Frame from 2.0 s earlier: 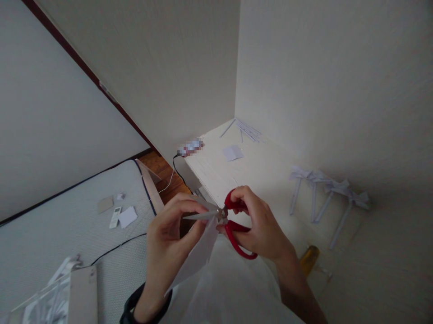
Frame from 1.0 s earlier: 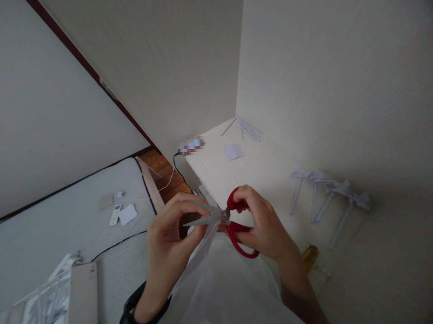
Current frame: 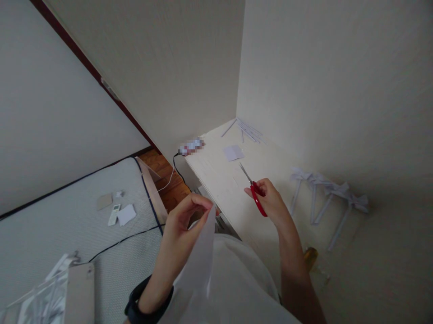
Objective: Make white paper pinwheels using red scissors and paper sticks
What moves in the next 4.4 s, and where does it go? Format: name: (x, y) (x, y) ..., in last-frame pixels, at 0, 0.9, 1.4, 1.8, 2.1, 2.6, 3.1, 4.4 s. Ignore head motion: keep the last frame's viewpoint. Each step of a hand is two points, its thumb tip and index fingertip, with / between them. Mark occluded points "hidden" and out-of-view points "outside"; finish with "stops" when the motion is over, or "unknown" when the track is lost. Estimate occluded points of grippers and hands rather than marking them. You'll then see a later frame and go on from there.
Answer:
red-handled scissors: (252, 184) (234, 193) (231, 195) (248, 189) (250, 188) (242, 190) (251, 189) (249, 198)
white paper square with diagonal cuts: (202, 248) (220, 227) (214, 228) (211, 222) (213, 222) (217, 235) (218, 234) (222, 232)
left hand: (216, 208)/(213, 213) (219, 206)/(225, 202) (222, 206)/(221, 210) (197, 195)/(195, 199) (199, 196)/(198, 201) (223, 210)/(224, 214) (219, 206)/(220, 209) (226, 207)/(229, 213)
right hand: (243, 187)/(255, 188) (218, 212)/(235, 188) (217, 217)/(230, 193) (232, 208)/(245, 191) (234, 203)/(247, 189) (230, 210)/(242, 194) (236, 200)/(252, 187) (227, 207)/(244, 195)

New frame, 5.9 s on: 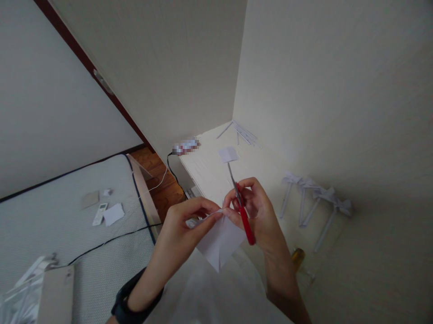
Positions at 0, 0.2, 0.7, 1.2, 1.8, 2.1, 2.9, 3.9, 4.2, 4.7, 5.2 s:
red-handled scissors: (238, 195) (237, 197) (237, 198) (238, 197) (234, 200) (225, 201) (245, 190) (246, 203) (245, 206) (246, 208) (240, 201)
white paper square with diagonal cuts: (219, 239) (218, 234) (217, 236) (218, 235) (213, 225) (209, 224) (234, 254) (225, 249) (224, 249) (223, 253) (221, 252)
left hand: (221, 213)/(223, 218) (222, 212)/(223, 217) (220, 212)/(221, 219) (220, 212)/(221, 220) (216, 208)/(219, 212) (214, 207)/(217, 211) (224, 214)/(221, 217) (220, 214)/(223, 218) (219, 213)/(223, 217) (222, 214)/(222, 223) (220, 210)/(220, 217)

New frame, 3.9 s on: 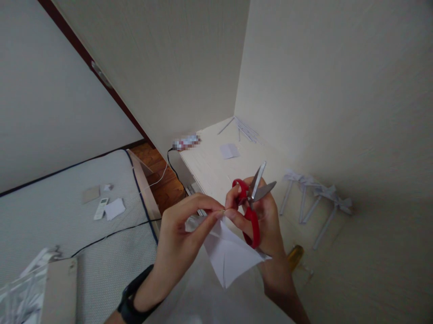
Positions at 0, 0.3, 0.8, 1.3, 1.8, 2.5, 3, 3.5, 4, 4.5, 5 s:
red-handled scissors: (249, 202) (247, 205) (249, 207) (242, 200) (242, 200) (224, 210) (231, 201) (226, 213) stops
white paper square with diagonal cuts: (227, 248) (225, 249) (224, 253) (223, 252) (227, 255) (206, 252) (210, 238) (215, 244) (215, 248) (216, 249) (214, 252)
left hand: (221, 213)/(225, 217) (220, 212)/(225, 216) (223, 213)/(223, 221) (221, 208)/(221, 216) (223, 213)/(222, 219) (208, 207)/(209, 210) (209, 208)/(214, 209) (212, 210)/(213, 214) stops
right hand: (219, 213)/(239, 193) (221, 211)/(238, 197) (219, 219)/(237, 198) (218, 212)/(238, 196) (218, 211)/(237, 196) (224, 219)/(231, 204) (224, 212)/(236, 199) (224, 220)/(231, 203) (238, 218)/(233, 204) (230, 217)/(234, 204) (235, 217)/(233, 204)

